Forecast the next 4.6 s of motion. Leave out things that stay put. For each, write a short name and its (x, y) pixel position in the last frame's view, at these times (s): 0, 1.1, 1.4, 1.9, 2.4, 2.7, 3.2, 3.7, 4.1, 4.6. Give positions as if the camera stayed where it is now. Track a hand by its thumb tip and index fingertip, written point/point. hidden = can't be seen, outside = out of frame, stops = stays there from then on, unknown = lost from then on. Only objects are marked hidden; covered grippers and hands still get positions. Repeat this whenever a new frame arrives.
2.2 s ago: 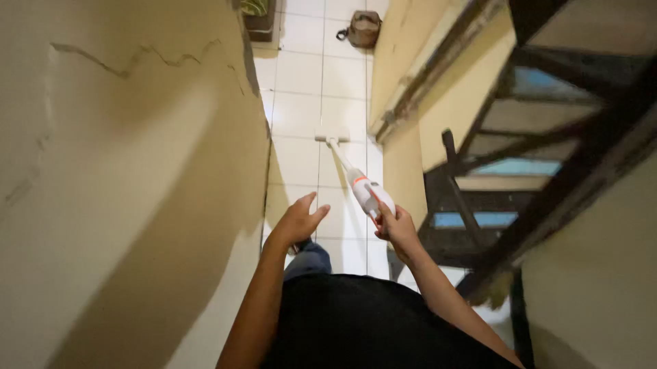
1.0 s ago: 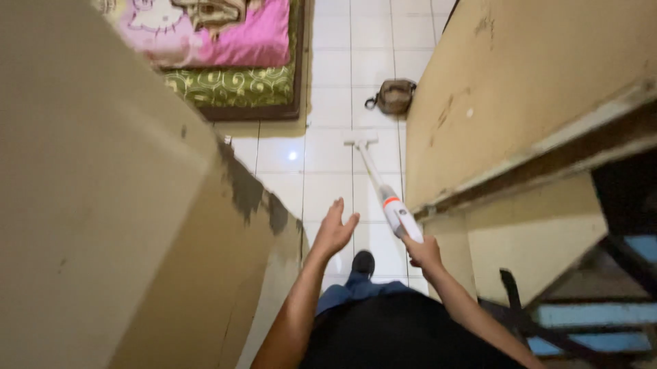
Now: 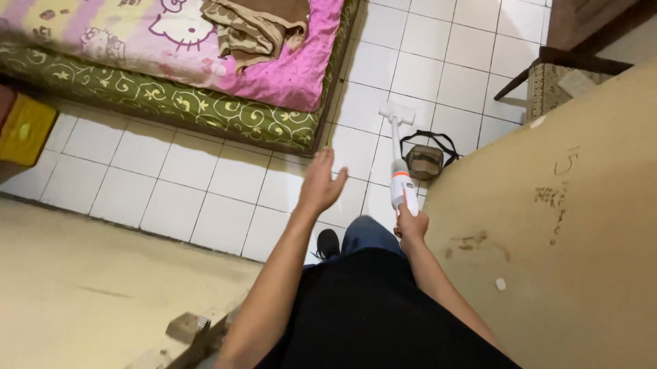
white stick vacuum cleaner with orange ring: (399, 168) (468, 38) (478, 5) outside outside outside outside outside outside outside
left hand: (346, 169)/(328, 148) (391, 6)/outside outside outside outside outside outside outside outside outside
right hand: (401, 205)/(401, 213) (470, 78)/(468, 84) (486, 46)/(486, 52) outside outside outside outside outside outside outside

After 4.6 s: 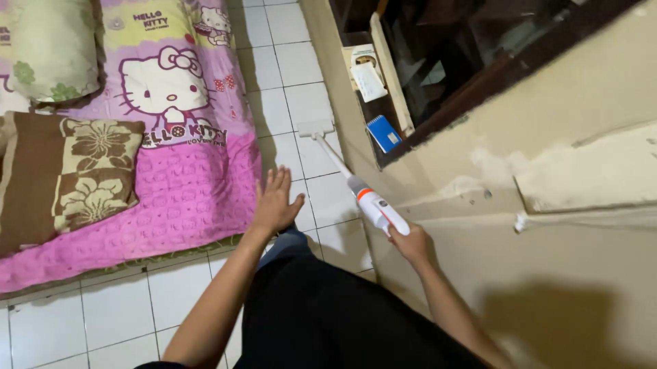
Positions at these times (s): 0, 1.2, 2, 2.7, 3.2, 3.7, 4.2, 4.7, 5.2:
white stick vacuum cleaner with orange ring: (358, 187) (332, 26) outside outside outside outside outside outside (292, 54)
left hand: (302, 196)/(286, 168) (271, 13)/outside outside outside outside outside outside (235, 47)/(208, 43) (223, 109)/(193, 102)
right hand: (390, 227)/(391, 230) (358, 55)/(362, 61) outside outside outside outside outside (319, 26)/(322, 34) (330, 72)/(337, 79)

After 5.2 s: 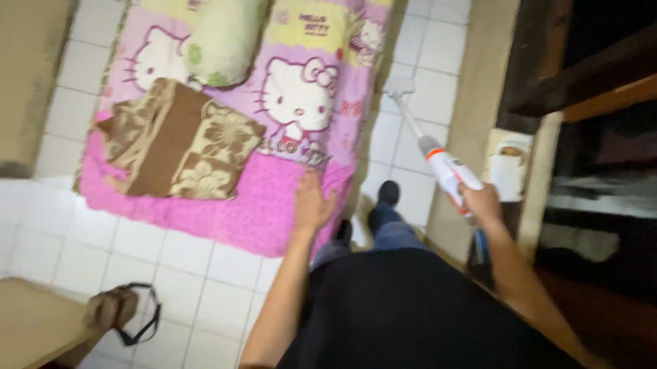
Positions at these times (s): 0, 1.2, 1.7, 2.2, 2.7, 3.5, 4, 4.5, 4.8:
white stick vacuum cleaner with orange ring: (429, 147) (407, 337) outside outside outside outside outside outside outside
left hand: (334, 191)/(310, 168) outside/(282, 358) outside outside outside outside outside outside outside
right hand: (460, 188)/(464, 196) outside outside outside outside outside outside outside outside

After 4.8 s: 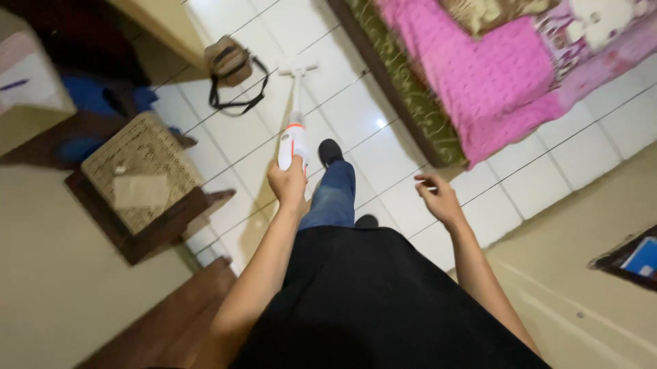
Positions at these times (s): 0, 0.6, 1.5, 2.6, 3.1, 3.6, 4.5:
white stick vacuum cleaner with orange ring: (296, 121) (276, 14) outside outside outside outside outside
left hand: (299, 156)/(299, 158) (297, 42)/(294, 48) outside outside outside outside outside
right hand: (418, 186)/(417, 178) (356, 46)/(353, 41) outside outside outside outside outside

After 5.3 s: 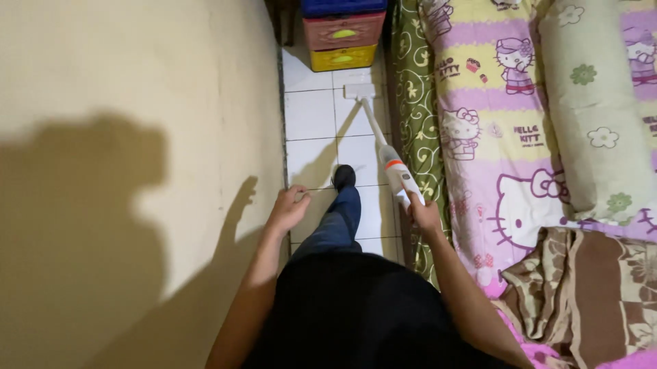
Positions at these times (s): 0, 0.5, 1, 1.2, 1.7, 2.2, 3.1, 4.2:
white stick vacuum cleaner with orange ring: (389, 157) (395, 89) (409, 84) (409, 100) (438, 182) (433, 266) outside outside
left hand: (309, 194)/(306, 190) (333, 106)/(327, 106) (348, 95)/(347, 98) (344, 93)/(341, 98) (347, 235)/(346, 231) (359, 311)/(350, 298) outside outside
right hand: (411, 191)/(411, 210) (427, 113)/(431, 136) (436, 109)/(440, 131) (438, 112)/(445, 131) (476, 200)/(490, 223) (472, 277)/(489, 298) outside outside

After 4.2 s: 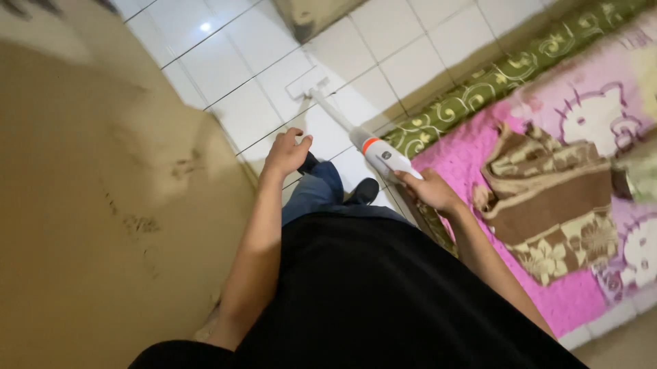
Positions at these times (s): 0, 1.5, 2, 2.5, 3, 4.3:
white stick vacuum cleaner with orange ring: (362, 139) outside outside outside outside outside
left hand: (310, 138)/(300, 133) (112, 10)/(111, 17) outside outside outside outside
right hand: (398, 174)/(410, 195) outside outside outside outside outside

